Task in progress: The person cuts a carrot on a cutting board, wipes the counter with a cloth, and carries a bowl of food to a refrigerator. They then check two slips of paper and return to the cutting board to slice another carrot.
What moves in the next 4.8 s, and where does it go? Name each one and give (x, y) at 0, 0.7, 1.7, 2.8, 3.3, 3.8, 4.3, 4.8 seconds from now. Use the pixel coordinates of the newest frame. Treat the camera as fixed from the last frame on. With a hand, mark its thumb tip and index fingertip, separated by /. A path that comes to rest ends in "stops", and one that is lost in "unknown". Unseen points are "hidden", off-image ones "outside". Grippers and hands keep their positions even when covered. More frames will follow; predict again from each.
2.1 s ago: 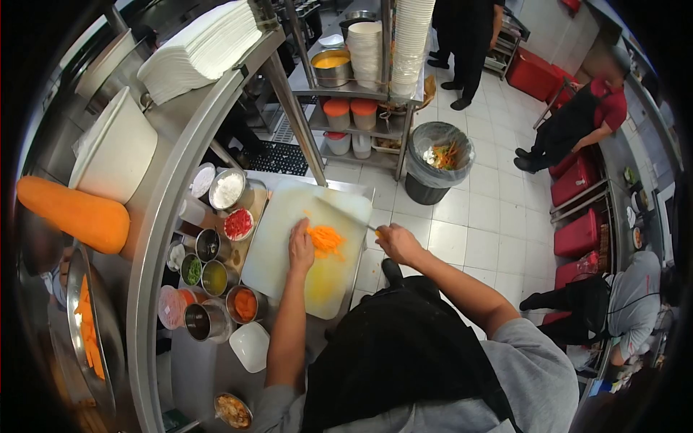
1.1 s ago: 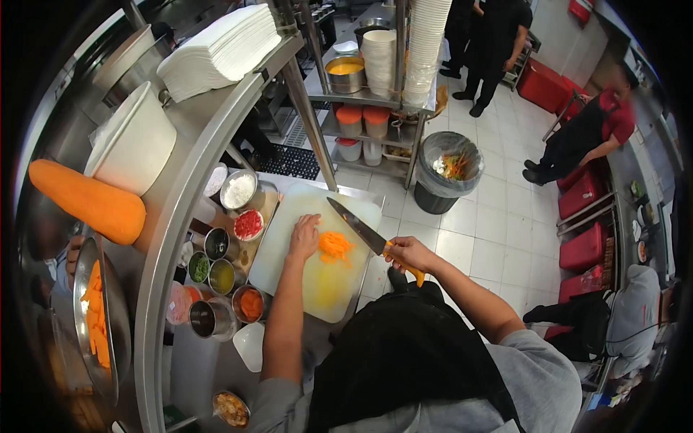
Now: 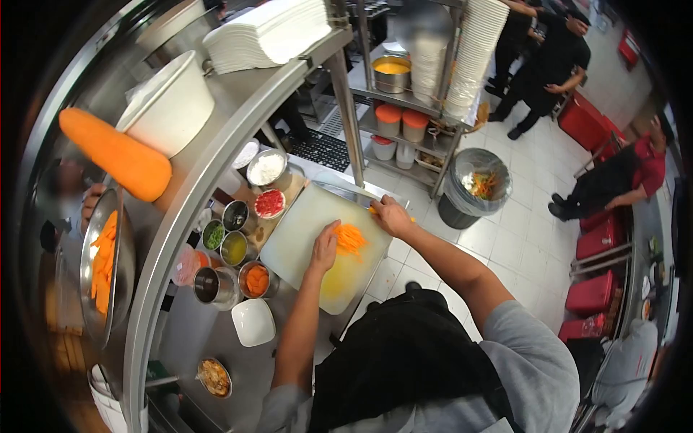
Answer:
pile of cut carrot strips: (350, 239) (336, 244) (419, 280) hidden (583, 136) (563, 111) (592, 106) (593, 89)
left hand: (333, 233)/(339, 220) (365, 292)/(379, 288) (411, 271)/(419, 266) (569, 127)/(577, 129) (577, 126)/(581, 127) (554, 107)/(557, 108) (591, 98)/(594, 105) (593, 80)/(592, 84)
right hand: (373, 213)/(373, 202) (336, 257)/(325, 233) (416, 279)/(415, 274) (582, 136)/(582, 130) (586, 124)/(584, 120) (564, 99)/(562, 98) (595, 100)/(594, 99) (595, 84)/(593, 83)

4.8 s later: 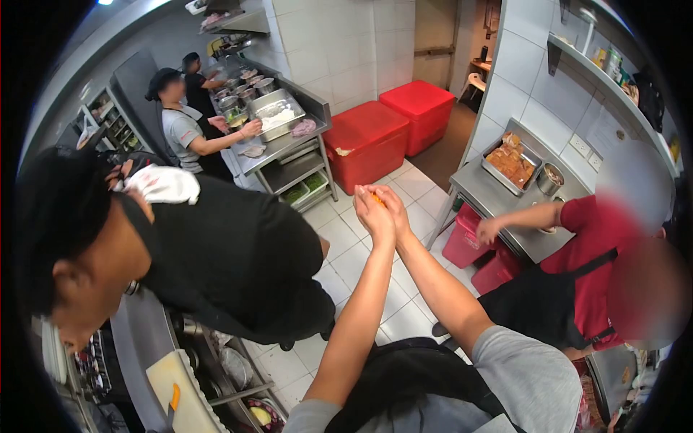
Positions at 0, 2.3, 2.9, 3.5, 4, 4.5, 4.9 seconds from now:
pile of cut carrot strips: (377, 200) (148, 271) (172, 290) (172, 290) hidden hidden hidden
left hand: (359, 186)/(361, 182) (75, 365)/(71, 365) (164, 317)/(163, 320) (382, 279)/(395, 272) (366, 287)/(361, 294) (455, 344)/(452, 351) (515, 415)/(515, 417)
right hand: (377, 194)/(367, 191) (147, 287)/(144, 291) (171, 280)/(172, 283) (302, 221)/(301, 219) (295, 291)/(319, 299) (422, 384)/(454, 382) (474, 432)/(483, 417)

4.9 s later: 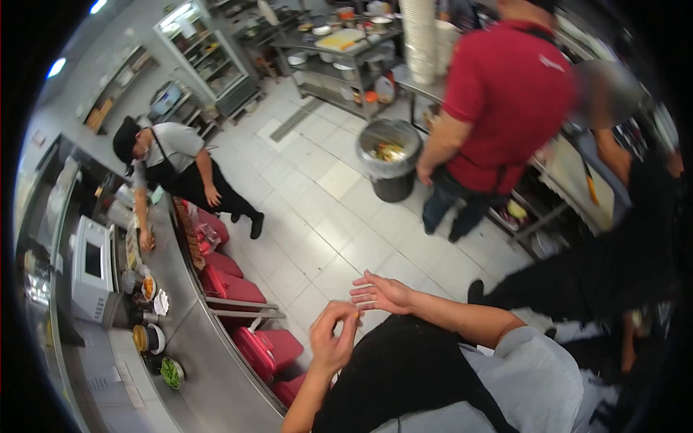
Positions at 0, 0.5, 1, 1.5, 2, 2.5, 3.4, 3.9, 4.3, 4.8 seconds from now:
blue-grey cloth: hidden (308, 38) (308, 38) (308, 38) (308, 38) (311, 43) (303, 42) (289, 43) (307, 44) (300, 38)
metal bowl of food: hidden (306, 28) (306, 28) (306, 28) (306, 28) (306, 28) (306, 28) (306, 28) (291, 33) (233, 70)
left hand: (356, 313)/(355, 311) (176, 196)/(177, 192) (278, 100)/(281, 98) (269, 111)/(273, 114) (257, 78)/(260, 80) (254, 111)/(254, 112) (264, 47)/(267, 49) (304, 34)/(306, 37) (291, 39)/(292, 40) (233, 79)/(233, 80)
right hand: (368, 268)/(354, 281) (362, 231)/(374, 233) (386, 221)/(389, 224) (331, 108)/(332, 109) (306, 71)/(308, 71) (312, 44)/(314, 41) (295, 50)/(302, 47) (283, 50)/(286, 51) (305, 49)/(308, 49) (302, 42)/(306, 41)

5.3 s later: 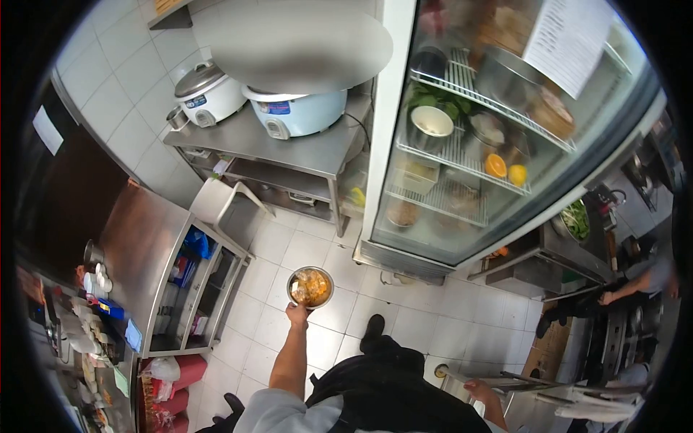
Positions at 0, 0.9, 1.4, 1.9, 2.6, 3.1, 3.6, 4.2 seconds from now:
left hand: (305, 297)/(299, 298) (309, 202)/(311, 200) (347, 276)/(346, 276) (420, 307)/(417, 306) unknown
right hand: (464, 385)/(465, 384) (413, 377)/(413, 380) (370, 374)/(372, 376) (283, 420)/(278, 417) (323, 431)/(321, 428) outside unknown

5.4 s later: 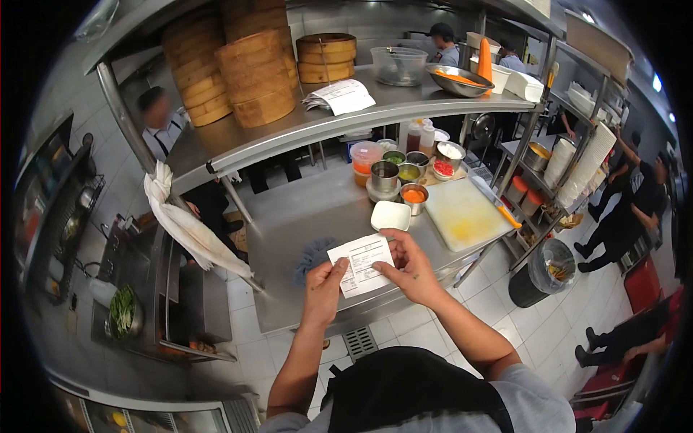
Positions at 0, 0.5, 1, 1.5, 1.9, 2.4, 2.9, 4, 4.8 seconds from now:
white paper slip: (361, 265) (345, 247) (325, 194) (329, 15) (331, 83) (340, 88) stops
left hand: (341, 257)/(352, 262) (327, 240)/(338, 243) (308, 191)/(315, 178) (249, 92)/(252, 91) (241, 92)/(246, 97) (240, 94)/(248, 102) (248, 94)/(253, 110) stops
right hand: (379, 265)/(383, 230) (359, 247)/(360, 213) (342, 201)/(338, 167) (334, 7)/outside (334, 79)/(336, 72) (372, 70)/(368, 72) (370, 74)/(367, 77) stops

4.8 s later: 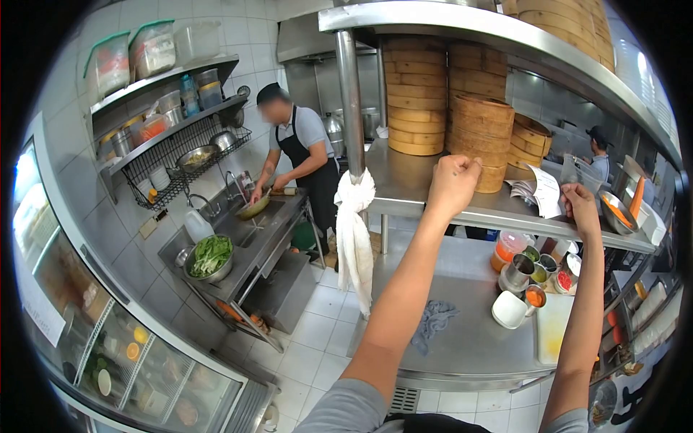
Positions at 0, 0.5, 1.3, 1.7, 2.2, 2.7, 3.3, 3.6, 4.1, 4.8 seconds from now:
large peeled carrot: (638, 198) (638, 198) (638, 198) (638, 198) (638, 198) (638, 198) (636, 207) (644, 207) (644, 310) (588, 323)
left hand: (478, 158)/(475, 174) (479, 158)/(474, 177) (482, 164)/(478, 177) (479, 162)/(475, 177) (467, 153)/(466, 162) (457, 149)/(456, 160) (435, 143)/(436, 158) (413, 140)/(414, 151) (594, 326)/(586, 314) (585, 328)/(586, 311)
right hand: (565, 184)/(562, 188) (566, 185)/(562, 188) (560, 188)/(558, 192) (560, 187)/(557, 191) (555, 187)/(556, 192) (576, 182)/(576, 184) (632, 189)/(639, 189) (642, 193)/(646, 193) (653, 313)/(651, 301) (604, 339)/(607, 331)

